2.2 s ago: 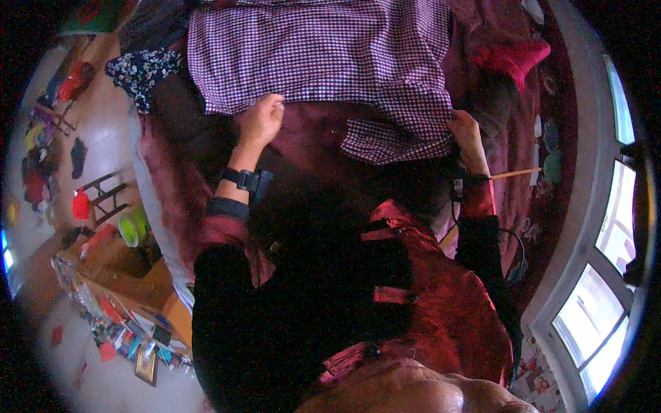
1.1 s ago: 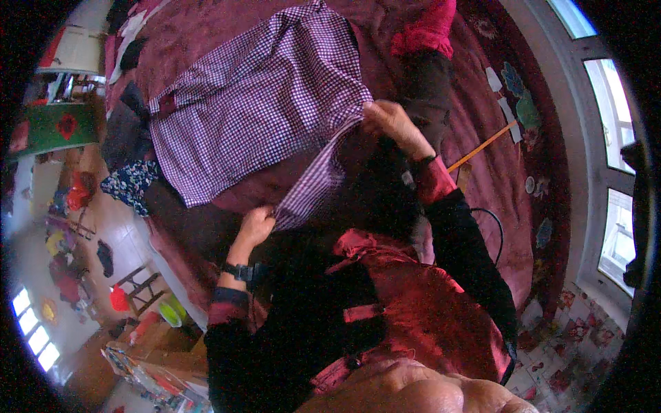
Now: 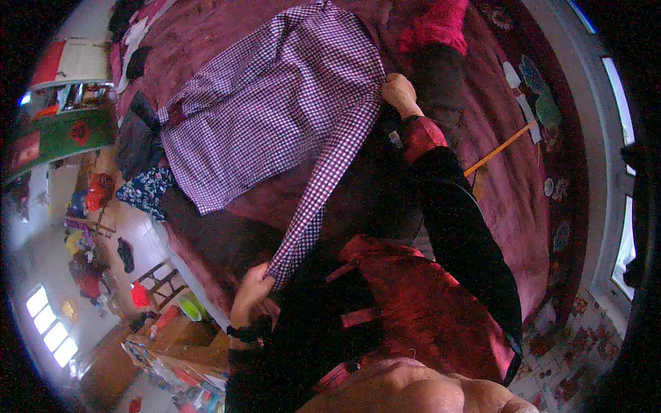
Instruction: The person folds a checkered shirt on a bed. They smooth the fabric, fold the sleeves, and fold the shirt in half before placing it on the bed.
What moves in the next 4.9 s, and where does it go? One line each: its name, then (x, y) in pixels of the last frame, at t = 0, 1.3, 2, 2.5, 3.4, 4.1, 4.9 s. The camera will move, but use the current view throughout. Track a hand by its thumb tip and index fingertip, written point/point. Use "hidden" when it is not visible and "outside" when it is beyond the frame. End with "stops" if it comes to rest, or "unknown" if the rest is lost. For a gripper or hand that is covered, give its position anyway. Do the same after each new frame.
purple and white checkered shirt: (277, 112) (265, 102) (264, 115) (269, 119) (259, 136) (245, 123) (229, 111)
left hand: (272, 276)/(278, 272) (277, 273)/(286, 267) (280, 267)/(287, 261) (277, 268)/(276, 262) (309, 254)/(309, 246) (222, 195)/(219, 189) (194, 169)/(175, 168)
right hand: (379, 84)/(386, 82) (342, 63)/(350, 42) (366, 128)/(359, 106) (384, 127)/(362, 108) (337, 252)/(312, 236) (442, 85)/(446, 64) outside

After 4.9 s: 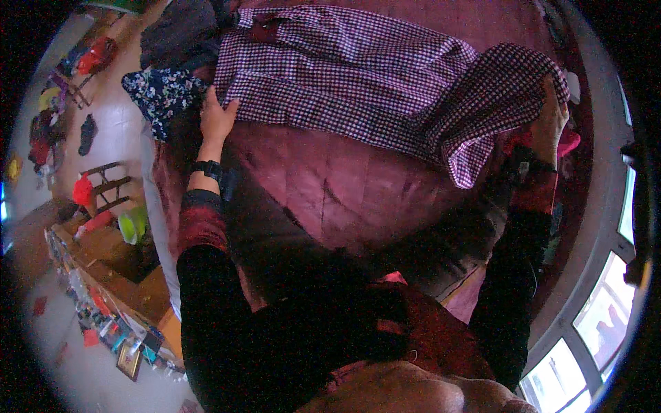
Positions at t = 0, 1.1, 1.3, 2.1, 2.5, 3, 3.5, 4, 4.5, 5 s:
purple and white checkered shirt: (346, 81) (370, 87) (370, 85) (360, 108) (359, 109) (359, 110) (365, 110) (357, 106) (391, 111) (423, 126)
left hand: (236, 100)/(213, 84) (234, 97)/(207, 96) (237, 99)/(219, 99) (227, 122)/(214, 114) (273, 122)/(272, 105) (292, 130)/(296, 121) (298, 119)/(302, 111) (279, 129)/(247, 113) (367, 104)/(360, 82) (449, 106)/(438, 65)
right hand: (539, 90)/(547, 66) (462, 163)/(481, 144) (452, 167)/(483, 146) (459, 181)/(475, 172) (462, 159)/(478, 150) (443, 129)/(449, 118) (449, 152)/(454, 145) (445, 151)/(454, 141) (430, 163)/(428, 145) (412, 184)/(405, 169)

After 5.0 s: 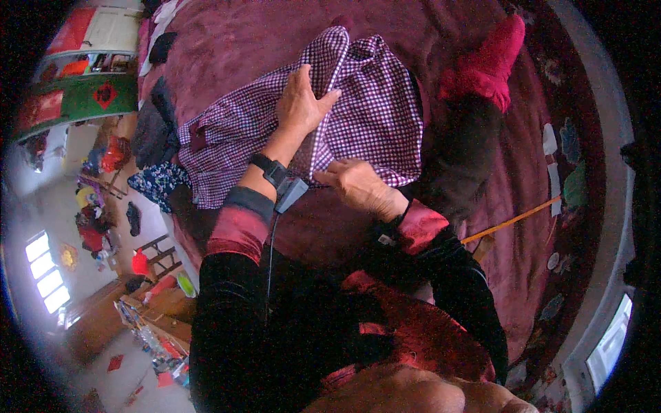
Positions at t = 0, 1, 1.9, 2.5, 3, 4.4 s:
purple and white checkered shirt: (315, 129) (297, 128) (292, 131) (284, 136) (293, 132) (298, 137)
left hand: (338, 93)/(306, 66) (242, 172)/(248, 171) (240, 184)/(242, 186) (225, 177)/(230, 174) (271, 136)/(267, 130) (342, 180)/(348, 167)
right hand: (333, 185)/(317, 175) (374, 142)/(366, 126) (381, 151)/(369, 136) (390, 146)/(377, 130) (393, 155)/(384, 134) (389, 123)/(391, 112)

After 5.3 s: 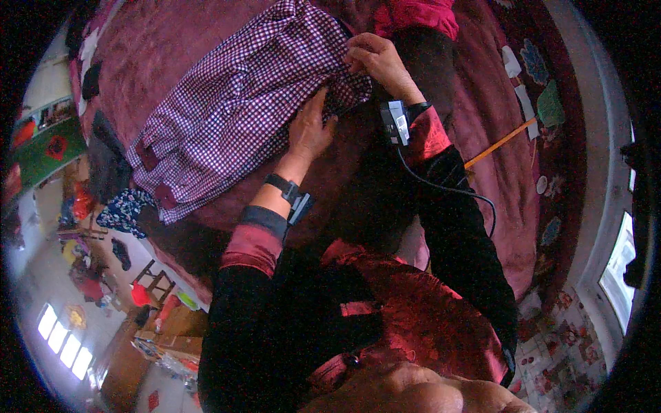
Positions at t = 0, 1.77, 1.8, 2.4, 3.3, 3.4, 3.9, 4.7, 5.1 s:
purple and white checkered shirt: (248, 105) (248, 100) (247, 99) (245, 104) (247, 106) (247, 108) (244, 113) (225, 121) (238, 117)
left hand: (337, 115)/(326, 84) (236, 110)/(237, 98) (236, 110)/(237, 99) (237, 110)/(240, 98) (234, 85)/(204, 71) (235, 86)/(205, 74) (244, 91)/(211, 77) (148, 158)/(141, 161) (143, 155)/(148, 160)
right hand: (348, 49)/(345, 45) (302, 35)/(310, 42) (299, 33)/(309, 40) (305, 30)/(312, 24) (287, 14)/(302, 7) (295, 13)/(307, 7) (254, 48)/(247, 19) (264, 74)/(253, 49) (271, 71)/(259, 47)

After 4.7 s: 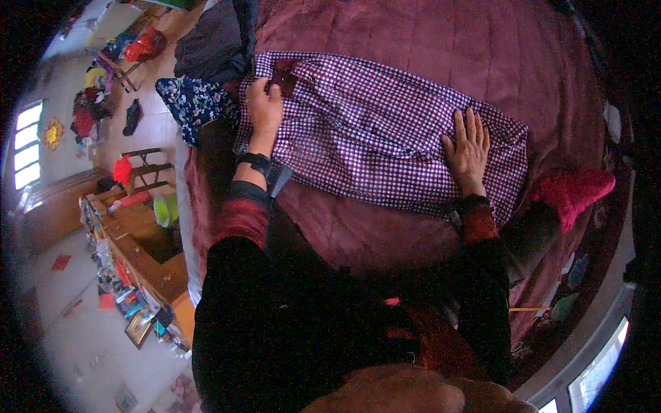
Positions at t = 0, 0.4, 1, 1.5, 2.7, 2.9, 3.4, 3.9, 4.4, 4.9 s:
purple and white checkered shirt: (377, 129) (381, 132) (378, 132) (373, 131) (383, 138) (389, 139) (375, 138) (374, 129) (380, 136) (381, 138)
left hand: (277, 84)/(266, 77) (265, 71)/(261, 79) (287, 80)/(277, 79) (334, 97)/(332, 89) (298, 104)/(294, 81) (386, 194)/(400, 163) (390, 164)/(397, 149) (292, 75)/(277, 57) (299, 73)/(276, 68) (279, 75)/(271, 73)

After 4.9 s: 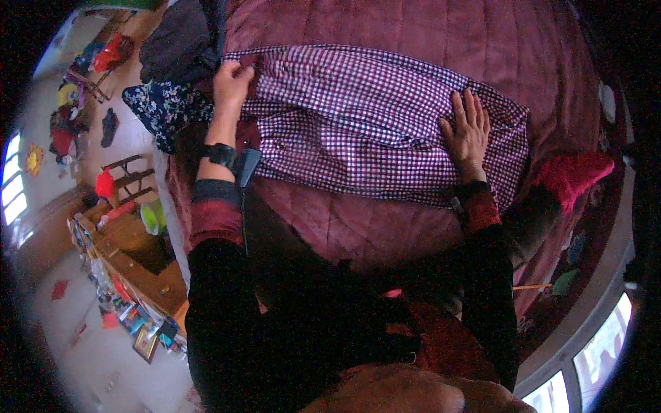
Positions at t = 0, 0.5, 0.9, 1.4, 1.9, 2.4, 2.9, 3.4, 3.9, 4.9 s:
purple and white checkered shirt: (372, 124) (372, 124) (377, 126) (387, 134) (385, 129) (386, 127) (386, 130) (383, 130) (387, 135) (391, 135)
left hand: (255, 67)/(246, 65) (334, 100)/(319, 68) (342, 119)/(332, 87) (383, 156)/(381, 128) (346, 105)/(351, 94) (350, 105)/(350, 97) (345, 90)/(344, 83) (346, 109)/(346, 102) (369, 129)/(377, 102) (373, 88)/(379, 69)
right hand: (441, 116)/(455, 90) (442, 118)/(455, 93) (442, 113)/(453, 89) (448, 199)/(458, 177) (369, 163)/(367, 138) (364, 166)/(364, 139) (388, 139)/(397, 127) (413, 125)/(423, 122) (426, 121)/(426, 117) (414, 102)/(422, 87)

